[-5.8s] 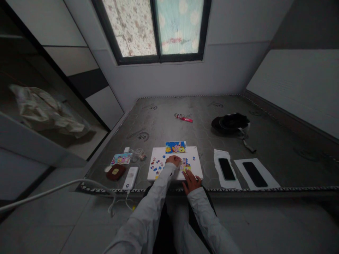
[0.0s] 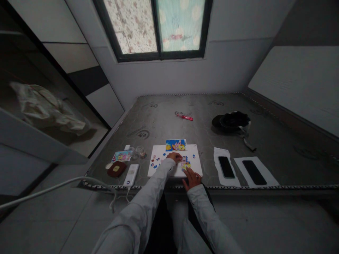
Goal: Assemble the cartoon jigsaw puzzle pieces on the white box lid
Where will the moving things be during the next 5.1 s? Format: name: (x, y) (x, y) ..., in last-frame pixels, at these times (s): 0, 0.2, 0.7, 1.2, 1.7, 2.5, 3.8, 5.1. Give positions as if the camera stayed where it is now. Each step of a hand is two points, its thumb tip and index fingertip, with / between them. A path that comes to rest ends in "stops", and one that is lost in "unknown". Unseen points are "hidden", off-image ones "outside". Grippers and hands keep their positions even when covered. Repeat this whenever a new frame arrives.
pink and blue jigsaw piece: hidden hidden hidden hidden (151, 165) (162, 167) (180, 163) (181, 161)
left hand: (180, 160)/(181, 158) (179, 162)/(180, 160) (173, 164)/(176, 163) unknown

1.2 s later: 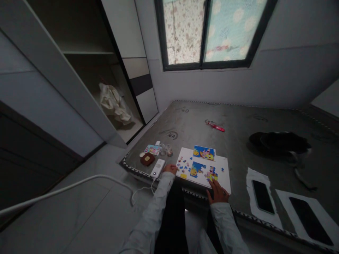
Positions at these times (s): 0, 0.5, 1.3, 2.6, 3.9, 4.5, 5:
pink and blue jigsaw piece: hidden (178, 164) (188, 170) (206, 171) (208, 170) stops

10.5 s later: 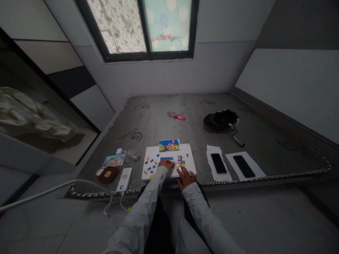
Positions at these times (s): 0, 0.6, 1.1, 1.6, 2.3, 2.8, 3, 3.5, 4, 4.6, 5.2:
pink and blue jigsaw piece: (174, 164) (174, 165) (174, 164) (173, 166) (174, 167) (173, 165) (174, 164) (173, 166) (174, 167) (173, 165) (167, 170)
left hand: (172, 164)/(172, 164) (172, 164)/(172, 165) (172, 163)/(172, 164) (171, 164)/(171, 165) (171, 166)/(171, 167) (172, 164)/(172, 164) (172, 164)/(172, 164) (172, 165)/(172, 165) (173, 168)/(173, 168) (172, 163)/(172, 164) (167, 170)/(168, 170)
right hand: (178, 180)/(177, 169) (178, 180)/(179, 168) (185, 176)/(187, 167) (206, 169)/(206, 168) (208, 173)/(209, 175) (193, 174)/(193, 176) (191, 177)/(191, 181) (185, 185)/(188, 192) (186, 187)/(187, 193) (186, 186)/(187, 193) (185, 186)/(188, 195)

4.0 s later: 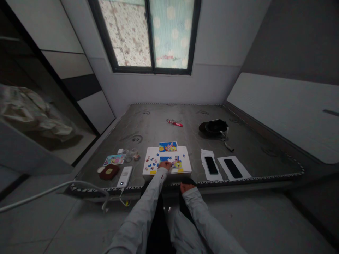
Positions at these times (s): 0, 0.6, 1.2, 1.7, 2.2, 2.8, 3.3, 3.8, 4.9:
pink and blue jigsaw piece: (172, 164) (171, 163) (166, 167) (171, 167) (167, 169) (169, 172) (166, 171) (166, 169) (164, 168)
left hand: (171, 165)/(171, 165) (170, 161)/(170, 162) (166, 167)/(167, 167) (169, 167)/(170, 168) (167, 168)/(166, 170) (169, 170)/(165, 173) (165, 169)/(164, 171) (165, 169)/(166, 167) (163, 168)/(162, 166)

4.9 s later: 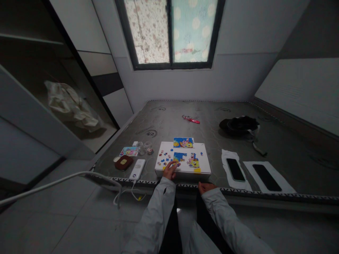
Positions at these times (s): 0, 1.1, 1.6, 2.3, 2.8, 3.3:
left hand: (177, 164)/(176, 163) (182, 171)/(177, 166) (182, 170)/(178, 166) (180, 167)/(177, 166) stops

